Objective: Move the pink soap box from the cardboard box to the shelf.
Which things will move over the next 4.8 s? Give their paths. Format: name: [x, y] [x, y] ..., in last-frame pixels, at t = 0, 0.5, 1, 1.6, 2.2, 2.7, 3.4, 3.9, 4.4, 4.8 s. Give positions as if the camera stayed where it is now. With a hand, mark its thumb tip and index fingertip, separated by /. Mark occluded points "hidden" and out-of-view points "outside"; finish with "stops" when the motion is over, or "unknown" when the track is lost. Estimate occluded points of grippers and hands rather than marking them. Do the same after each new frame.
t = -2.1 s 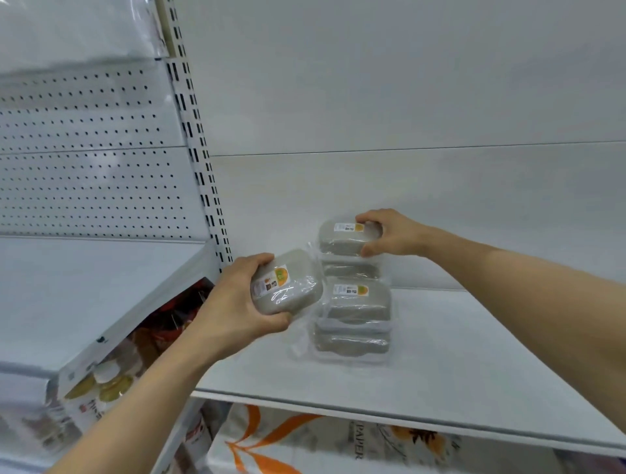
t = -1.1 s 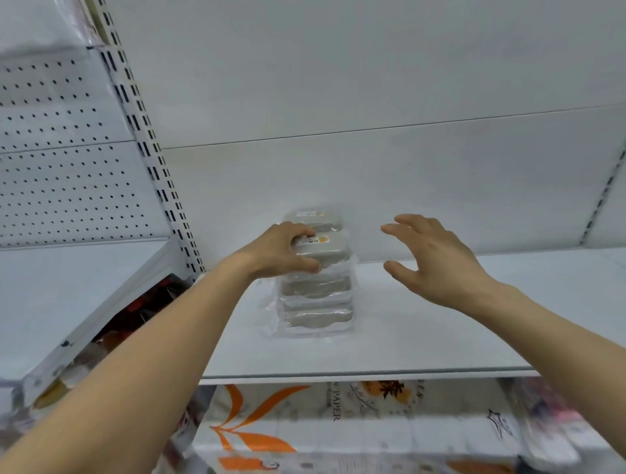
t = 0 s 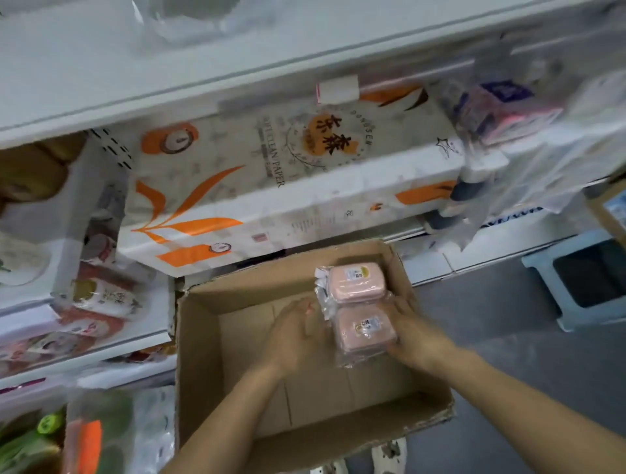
pink soap box: [364, 327] [359, 329] [367, 335] [456, 134] outside outside stops
pink soap box: [355, 281] [367, 283] [313, 286] [232, 163] outside outside outside outside outside outside
left hand: [330, 327]/[319, 300] [355, 307]/[353, 262] [315, 316]/[293, 269] [257, 241]/[214, 150] outside outside outside outside outside [372, 236]/[343, 188]
right hand: [372, 339]/[372, 292] [372, 340]/[362, 297] [375, 359]/[371, 295] [467, 204]/[463, 85] outside outside outside outside outside [431, 179]/[413, 140]

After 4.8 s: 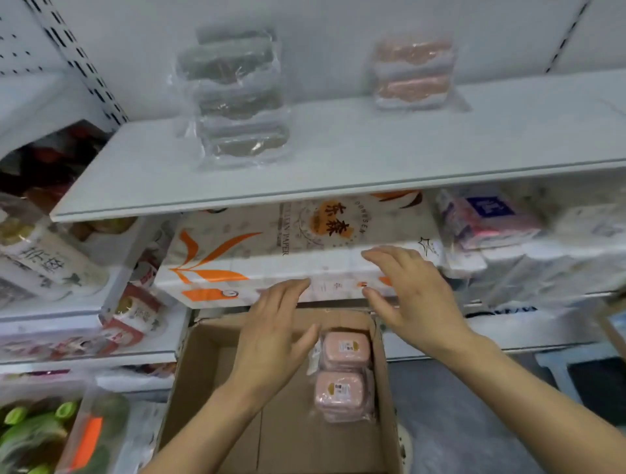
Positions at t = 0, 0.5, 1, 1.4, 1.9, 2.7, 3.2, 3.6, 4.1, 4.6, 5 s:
pink soap box: [346, 348] [346, 348] [338, 354] [332, 339] [378, 272] [454, 133] [426, 113] [432, 116] stops
pink soap box: [340, 390] [340, 390] [345, 400] [307, 400] [297, 315] [372, 110] [369, 72] [396, 65] [444, 67] [437, 71] [437, 71]
left hand: [320, 322]/[310, 280] [322, 397]/[312, 365] [334, 420]/[339, 373] [300, 430]/[295, 377] [299, 356]/[270, 294] [386, 149]/[342, 108] [402, 98]/[351, 85] [406, 99]/[367, 45] [422, 133]/[359, 83] [412, 129]/[367, 85] [348, 248]/[330, 216]
right hand: [368, 289]/[365, 256] [348, 364]/[346, 336] [343, 373]/[342, 336] [336, 366]/[344, 324] [356, 286]/[400, 232] [480, 131]/[505, 114] [432, 128]/[423, 95] [451, 83]/outside [452, 100]/[451, 34] [451, 99]/[454, 48] [387, 243]/[378, 214]

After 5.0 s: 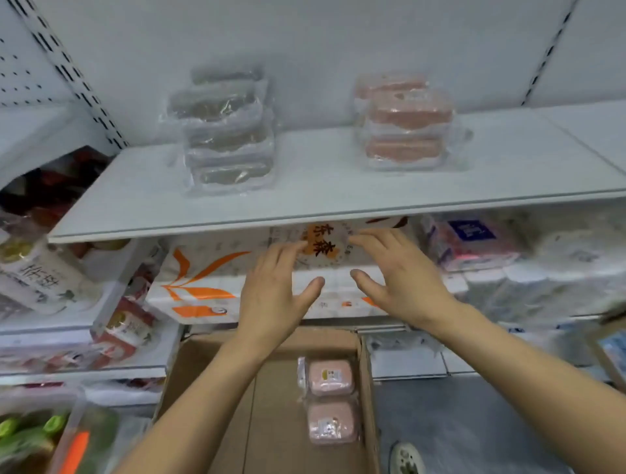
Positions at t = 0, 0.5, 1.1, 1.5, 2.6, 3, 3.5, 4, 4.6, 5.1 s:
pink soap box: [331, 376] [331, 376] [319, 383] [309, 366] [387, 208] [459, 36] [389, 63] stops
pink soap box: [331, 421] [331, 421] [333, 431] [277, 417] [275, 177] [318, 69] [335, 53] [395, 38] [403, 85] [398, 84]
left hand: [321, 274]/[306, 243] [298, 400]/[289, 381] [322, 457]/[318, 410] [279, 446]/[256, 414] [292, 229]/[250, 179] [346, 95]/[298, 78] [358, 78]/[324, 59] [399, 64]/[378, 2] [403, 135]/[367, 104] [397, 126]/[348, 81]
right hand: [357, 271]/[351, 242] [334, 394]/[329, 362] [317, 396]/[304, 362] [307, 387]/[307, 336] [420, 179]/[406, 193] [502, 18]/[495, 42] [418, 38]/[427, 70] [409, 74]/outside [426, 134]/[416, 58] [437, 95]/[432, 41]

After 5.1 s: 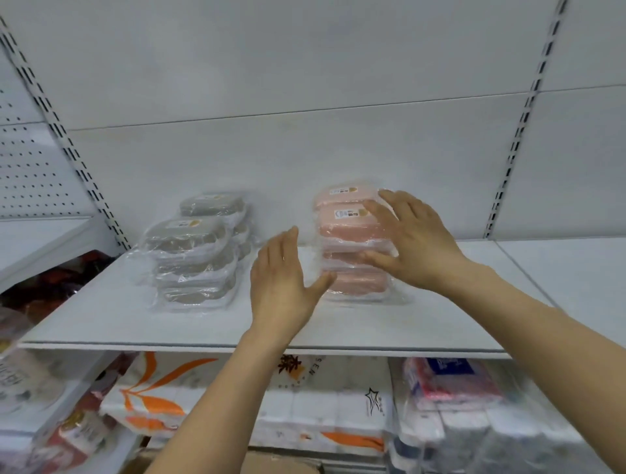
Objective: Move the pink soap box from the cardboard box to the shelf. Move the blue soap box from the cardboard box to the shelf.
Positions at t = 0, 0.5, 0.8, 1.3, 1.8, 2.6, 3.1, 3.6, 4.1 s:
blue soap box: hidden outside outside outside outside outside outside outside [509, 220]
blue soap box: hidden outside outside outside outside outside outside outside [592, 252]
left hand: [333, 268]/[293, 226] [418, 464]/[383, 370] outside/[572, 453] outside outside outside outside outside [553, 231]/[513, 217]
right hand: [358, 252]/[366, 199] [480, 465]/[491, 383] outside outside outside outside outside outside [620, 266]/[605, 226]

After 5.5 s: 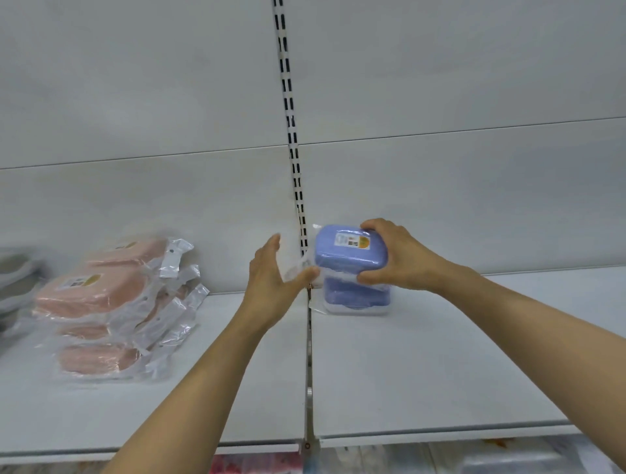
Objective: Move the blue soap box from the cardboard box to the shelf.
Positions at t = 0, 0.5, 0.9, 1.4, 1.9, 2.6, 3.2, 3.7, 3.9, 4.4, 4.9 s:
blue soap box: [349, 249] [347, 263] [358, 264] stops
blue soap box: outside outside outside outside outside outside outside [615, 388] [504, 332] [423, 281] [432, 289]
blue soap box: outside outside outside outside outside outside outside [508, 468] [393, 331] [344, 251] [420, 234]
left hand: [317, 269]/[278, 232] [326, 311]/[316, 288] [329, 322]/[305, 283] outside outside outside outside outside/[456, 414] [417, 354]/[359, 303] [357, 280]/[325, 231] [427, 265]/[396, 185]
right hand: [360, 276]/[360, 229] [369, 293]/[357, 247] [372, 306]/[375, 261] outside outside outside outside outside/[617, 354] [522, 365]/[507, 305] [433, 300]/[438, 287] [430, 268]/[422, 197]

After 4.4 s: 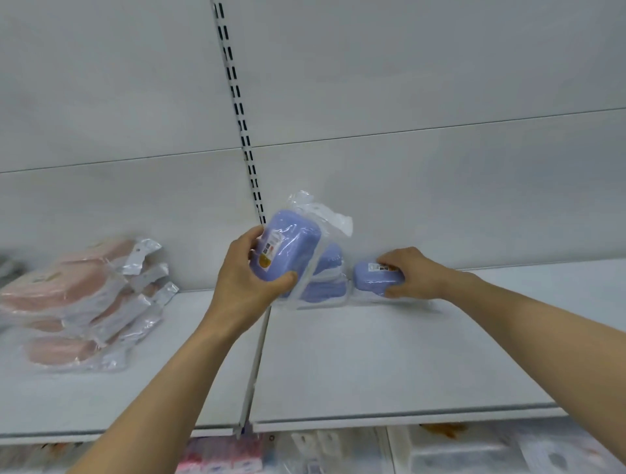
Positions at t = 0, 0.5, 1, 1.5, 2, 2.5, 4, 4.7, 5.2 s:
blue soap box: [286, 246] [358, 229] [384, 254] [379, 254] stops
blue soap box: outside outside outside outside outside outside outside [296, 325] [310, 310]
blue soap box: outside outside outside outside outside outside outside [436, 344] [393, 315]
left hand: [296, 274]/[267, 228] [360, 259]/[332, 183] [310, 278]/[297, 246] [319, 270]/[300, 240] [493, 463]/[459, 382] outside outside [297, 388]/[284, 326] [298, 339]/[301, 313]
right hand: [383, 294]/[391, 282] [368, 262]/[361, 195] [392, 271]/[390, 235] [386, 270]/[383, 231] [572, 437]/[553, 375] outside outside [443, 365]/[447, 343] [403, 329]/[393, 302]

